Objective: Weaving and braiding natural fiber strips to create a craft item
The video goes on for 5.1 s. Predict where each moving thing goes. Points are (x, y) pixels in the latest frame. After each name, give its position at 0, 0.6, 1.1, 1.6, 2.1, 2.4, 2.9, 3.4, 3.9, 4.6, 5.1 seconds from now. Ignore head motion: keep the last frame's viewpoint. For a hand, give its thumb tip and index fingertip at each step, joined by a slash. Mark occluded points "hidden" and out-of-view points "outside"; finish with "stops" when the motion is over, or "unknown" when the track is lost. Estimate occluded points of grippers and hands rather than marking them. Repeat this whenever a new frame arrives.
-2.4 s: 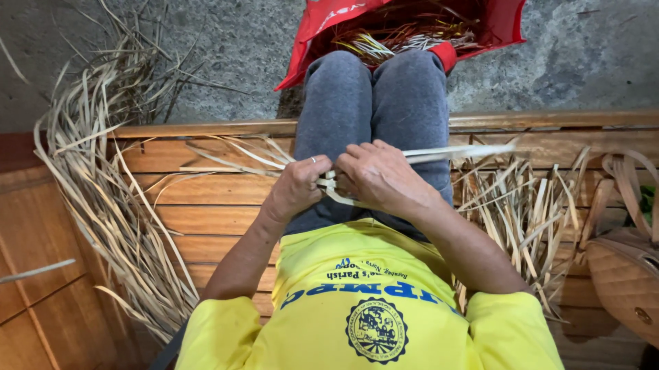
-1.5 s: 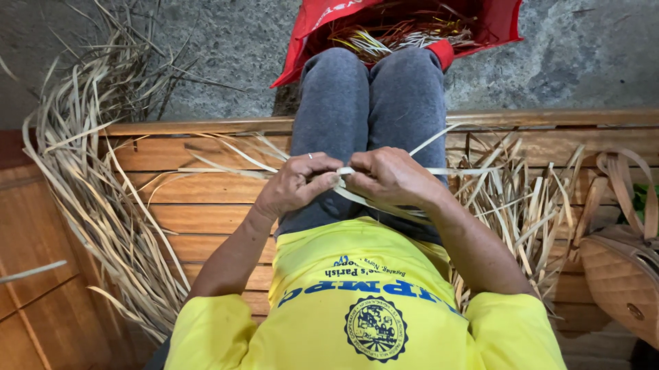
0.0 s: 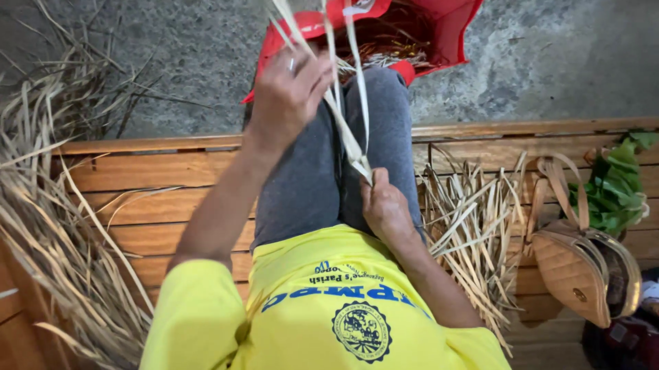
partly woven bundle of pale fiber strips: (360, 164) (372, 164) (370, 165) (373, 163) (375, 162) (373, 158) (371, 152) (372, 151) (371, 152) (366, 148) (369, 153)
left hand: (337, 78)/(332, 69) (362, 161)/(360, 149) (365, 162)/(359, 148) (367, 166)/(358, 143) (372, 161)/(368, 151) (375, 158)/(368, 152) (376, 157)/(370, 150) (374, 154)/(372, 151) (367, 151)/(366, 151) (363, 145)/(363, 142) (366, 152)/(365, 148)
right hand: (363, 183)/(371, 184) (370, 179)/(378, 180) (360, 186)/(369, 167) (381, 169)/(382, 166) (381, 168)/(381, 162) (391, 153)/(384, 145) (381, 150)/(381, 143) (380, 143)/(380, 139) (380, 152)/(379, 147) (375, 148)/(372, 146) (377, 148)/(375, 147)

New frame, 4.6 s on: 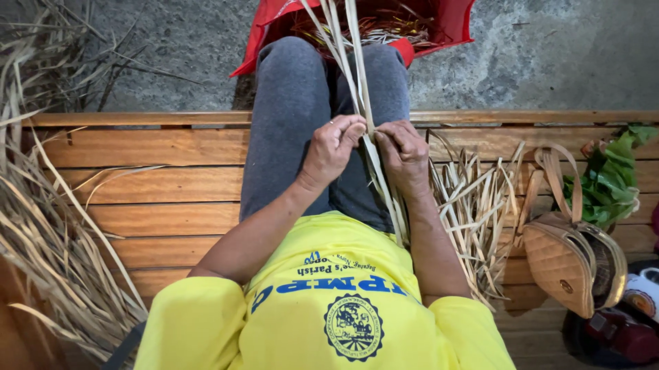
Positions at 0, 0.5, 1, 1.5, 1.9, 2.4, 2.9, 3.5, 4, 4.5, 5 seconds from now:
partly woven bundle of pale fiber strips: (369, 131) (371, 137) (374, 136) (375, 137) (376, 138) (377, 142) (377, 146) (375, 143) (377, 143) (391, 141) (391, 141)
single pale fiber strip: hidden hidden hidden hidden hidden hidden hidden (506, 187) (513, 193) (450, 138) (400, 142)
left hand: (366, 128)/(365, 125) (368, 135)/(367, 131) (364, 132)/(370, 133) (367, 134)/(368, 127) (370, 136)/(366, 134) (381, 133)/(369, 133) (382, 140)/(367, 142) (378, 141)/(364, 140) (379, 141)/(367, 138) (417, 149)/(422, 104) (415, 165)/(429, 97)
right hand: (377, 132)/(375, 129) (380, 131)/(378, 130) (381, 130)/(379, 132) (382, 131)/(379, 130) (386, 149)/(387, 141) (390, 203)/(392, 176) (431, 310)/(426, 312) (511, 178)/(514, 186) (525, 162)/(525, 159) (462, 145)/(458, 132) (412, 151)/(403, 127)

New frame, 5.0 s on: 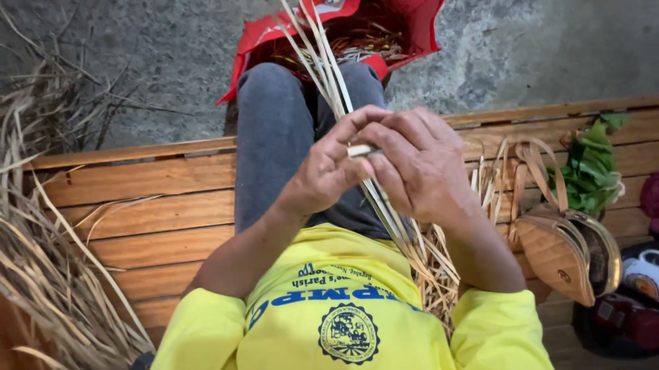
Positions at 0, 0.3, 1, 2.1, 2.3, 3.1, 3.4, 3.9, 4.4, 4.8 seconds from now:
single pale fiber strip: (360, 150) (369, 160) (332, 149) (348, 148) (352, 149) (344, 147) stops
left hand: (376, 170)/(384, 108) (364, 172)/(368, 160) (254, 159)/(256, 145) (347, 150)/(349, 148) (347, 149)/(351, 148) (340, 154)/(347, 147) (345, 153)/(347, 149) (348, 151)/(344, 150) (347, 151)/(346, 150) (348, 152)/(351, 151)
right hand: (370, 158)/(362, 137) (380, 159)/(377, 152) (355, 144)/(355, 140) (351, 150)/(357, 140) (353, 175)/(362, 172) (346, 146)/(343, 148) (345, 144)/(343, 146) (351, 142)/(360, 137) (350, 146)/(355, 141) (362, 155)/(358, 149)

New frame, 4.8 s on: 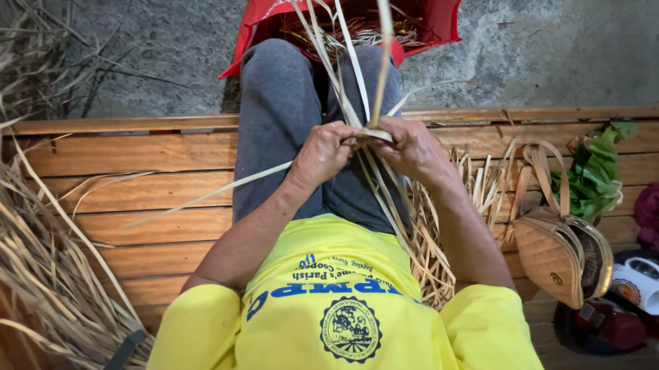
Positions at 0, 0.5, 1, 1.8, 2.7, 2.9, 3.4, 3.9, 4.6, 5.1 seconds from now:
left hand: (358, 142)/(361, 141) (355, 136)/(360, 138) (362, 138)/(362, 136) (366, 138)/(365, 132) (364, 138)/(368, 131) (369, 136)/(367, 135) (365, 133)/(370, 130) (365, 137)/(366, 132) (371, 132)/(363, 132) (365, 133)/(364, 133)
right hand: (373, 147)/(370, 140) (366, 161)/(365, 154) (382, 150)/(390, 154) (377, 157)/(379, 147) (366, 136)/(366, 135) (381, 144)/(378, 125) (388, 147)/(395, 142) (386, 149)/(392, 149) (451, 191)/(428, 181) (358, 186)/(360, 183)

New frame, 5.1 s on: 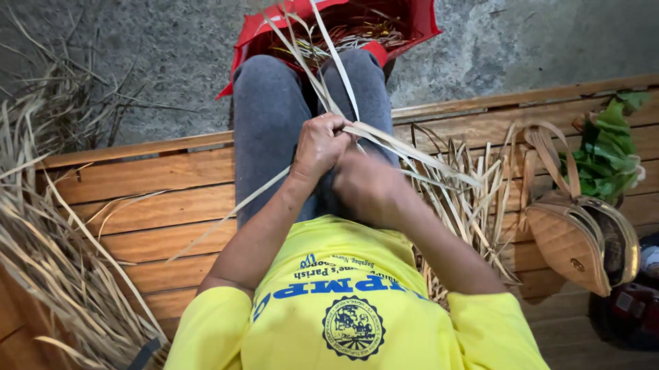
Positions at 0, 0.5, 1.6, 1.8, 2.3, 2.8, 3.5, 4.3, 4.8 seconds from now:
partly woven bundle of pale fiber strips: (348, 129) (348, 135) (347, 135) (346, 134) (351, 135) (335, 143) (338, 141) (338, 142) (345, 151)
single pale fiber strip: hidden hidden hidden hidden hidden hidden hidden (490, 158) (396, 120)
left hand: (354, 132)/(353, 131) (347, 113)/(346, 109) (341, 122)/(334, 135) (340, 122)/(339, 133) (345, 135)/(342, 140) (335, 140)/(325, 149) (335, 140)/(331, 144) (334, 144)/(330, 141) (347, 145)/(364, 111)
right hand: (343, 180)/(346, 177) (344, 158)/(346, 151) (344, 150)/(336, 145) (354, 146)/(348, 136) (363, 134)/(361, 127) (544, 105)/(540, 108) (503, 168)/(503, 169) (501, 128)/(502, 130) (381, 121)/(365, 123)

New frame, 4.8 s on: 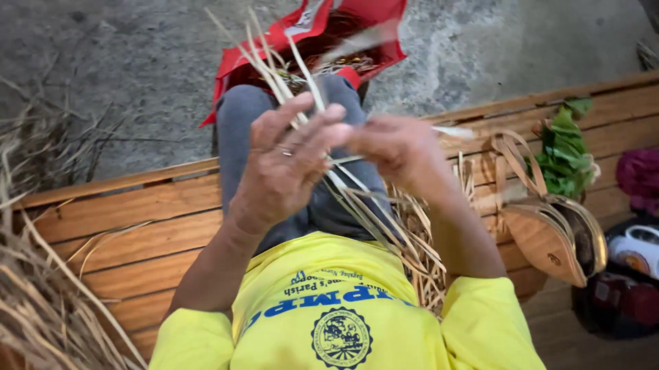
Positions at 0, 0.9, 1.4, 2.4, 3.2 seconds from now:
single pale fiber strip: (371, 134) (311, 163) (317, 160) stops
left hand: (328, 158)/(341, 127) (313, 165)/(302, 160) (314, 160)/(310, 158) stops
right hand: (358, 136)/(344, 138) (323, 164)/(326, 161) (326, 162)/(330, 153) (324, 167)/(327, 155) (339, 166)/(330, 160)

